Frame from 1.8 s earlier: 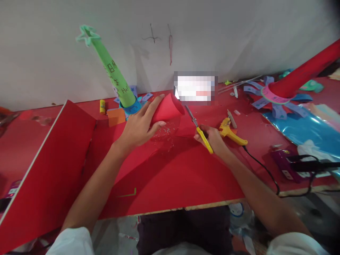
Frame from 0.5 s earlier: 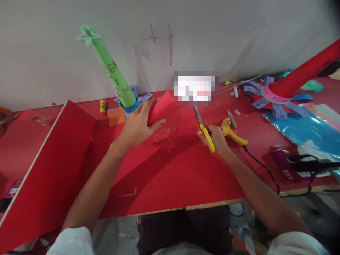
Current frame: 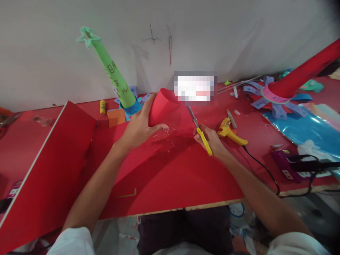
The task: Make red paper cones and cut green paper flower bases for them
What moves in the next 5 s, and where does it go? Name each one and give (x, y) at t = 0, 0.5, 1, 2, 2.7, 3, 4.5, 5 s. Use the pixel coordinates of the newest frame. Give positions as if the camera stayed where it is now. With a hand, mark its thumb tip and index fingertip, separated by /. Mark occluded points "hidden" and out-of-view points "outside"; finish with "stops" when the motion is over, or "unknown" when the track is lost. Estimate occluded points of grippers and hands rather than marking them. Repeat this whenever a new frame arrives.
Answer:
red paper cone: (161, 108) (163, 105) (167, 108) (168, 109) (166, 113) (165, 116) (158, 108) hidden
left hand: (169, 126)/(156, 92) (167, 123)/(158, 94) (170, 123)/(160, 96) (170, 123)/(162, 99) (171, 129)/(164, 101) (171, 133)/(166, 106) (160, 118)/(161, 103) unknown
right hand: (189, 134)/(197, 135) (191, 134)/(195, 136) (190, 136)/(197, 137) (188, 136)/(199, 139) (188, 136)/(199, 136) (187, 136)/(203, 138) (189, 133)/(205, 137) (190, 132)/(205, 137)

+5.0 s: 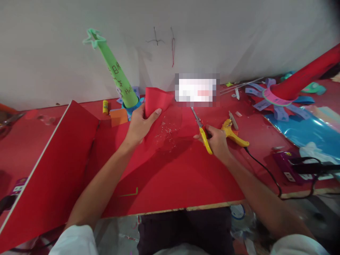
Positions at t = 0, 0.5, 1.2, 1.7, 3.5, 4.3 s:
red paper cone: hidden hidden (167, 125) (165, 127) (166, 114) (164, 128)
scissors with yellow and red handles: (201, 127) (199, 128) (195, 134) (196, 135) hidden (197, 123)
right hand: (192, 133)/(207, 138) (191, 134)/(203, 135) (188, 141)/(199, 138) (188, 141)/(203, 140) unknown

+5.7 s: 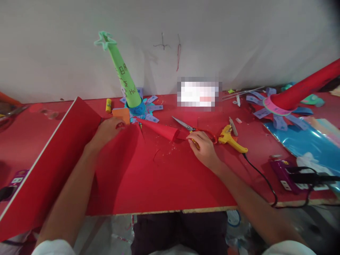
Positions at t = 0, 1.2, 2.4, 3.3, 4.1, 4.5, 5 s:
red paper cone: (163, 130) (163, 130) (163, 130) (164, 130) (169, 127) stops
left hand: (122, 125)/(124, 124) (138, 146)/(142, 142) (141, 134)/(142, 122) (138, 134)/(142, 124) (139, 137)/(146, 128) (140, 143)/(146, 131) (138, 141)/(147, 132)
right hand: (190, 140)/(186, 140) (189, 141)/(184, 143) (186, 141)/(185, 145) (175, 157)/(169, 140) (178, 147)/(173, 134) stops

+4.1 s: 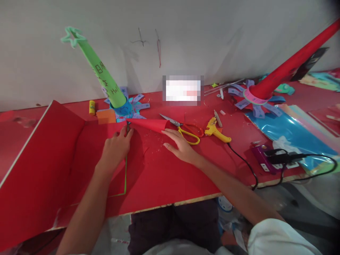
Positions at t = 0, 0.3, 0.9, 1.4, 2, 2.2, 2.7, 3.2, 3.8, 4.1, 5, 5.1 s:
red paper cone: (154, 125) (154, 125) (154, 124) (158, 123) (162, 122) stops
red paper sheet: (99, 154) (98, 154) (98, 153) (94, 152) (100, 163) (90, 156) (91, 152) (90, 149) (95, 130) (100, 128) (100, 139) (102, 142)
green paper sheet: (126, 171) (126, 171) (126, 171) (115, 174) (101, 178) (96, 180) (106, 181) (115, 170) (107, 168) (107, 168) (118, 174) (118, 174)
left hand: (126, 138)/(132, 128) (128, 144)/(133, 132) (125, 143)/(134, 132) (123, 141)/(121, 137) (106, 137)/(118, 128) (114, 138)/(117, 137) (120, 146)/(125, 142) (120, 145)/(120, 141) (106, 141)/(101, 145) (99, 138)/(97, 142) (99, 156)/(107, 154) (100, 164)/(111, 159)
right hand: (164, 144)/(160, 132) (164, 144)/(159, 132) (165, 143)/(160, 132) (167, 142)/(163, 131) (168, 142)/(163, 131) (168, 142)/(163, 131) (169, 142)/(164, 131) (169, 142)/(164, 131) (170, 142)/(165, 130) stops

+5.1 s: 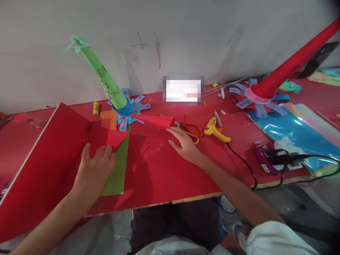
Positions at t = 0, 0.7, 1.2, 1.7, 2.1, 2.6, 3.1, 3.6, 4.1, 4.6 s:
red paper cone: (158, 121) (158, 121) (159, 125) (152, 129) stops
red paper sheet: (104, 142) (103, 144) (104, 146) (102, 154) (104, 161) (107, 161) stops
green paper sheet: (117, 169) (117, 169) (117, 169) (128, 171) (131, 148) (137, 146) (137, 146) (137, 148) (141, 153) (142, 147)
left hand: (102, 162)/(112, 158) (91, 166)/(101, 167) (100, 165)/(107, 166) (128, 152)/(128, 158) (138, 149)/(138, 155) (153, 160)/(145, 154) (151, 160)/(146, 152) (149, 159)/(146, 151) (148, 159)/(145, 151) (153, 160)/(149, 149)
right hand: (169, 140)/(164, 129) (169, 140)/(164, 129) (170, 140)/(164, 136) (128, 160)/(125, 157) (133, 154)/(130, 144) (145, 148)/(140, 143) (145, 148)/(140, 143) (145, 148)/(140, 143) (145, 149)/(140, 142) (151, 155)/(143, 142)

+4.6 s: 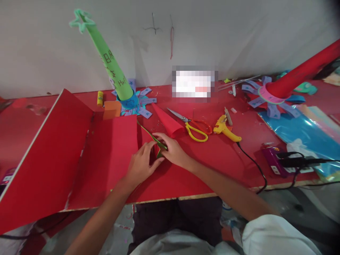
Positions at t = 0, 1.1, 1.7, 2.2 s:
green paper sheet: (155, 141) (162, 150) (191, 119) (192, 111)
left hand: (161, 155)/(157, 144) (130, 175)/(149, 158) (157, 170)/(162, 159) (152, 167)/(150, 171)
right hand: (159, 149)/(151, 136) (183, 136)/(172, 135) (228, 119)/(226, 113) (226, 118)/(227, 114)

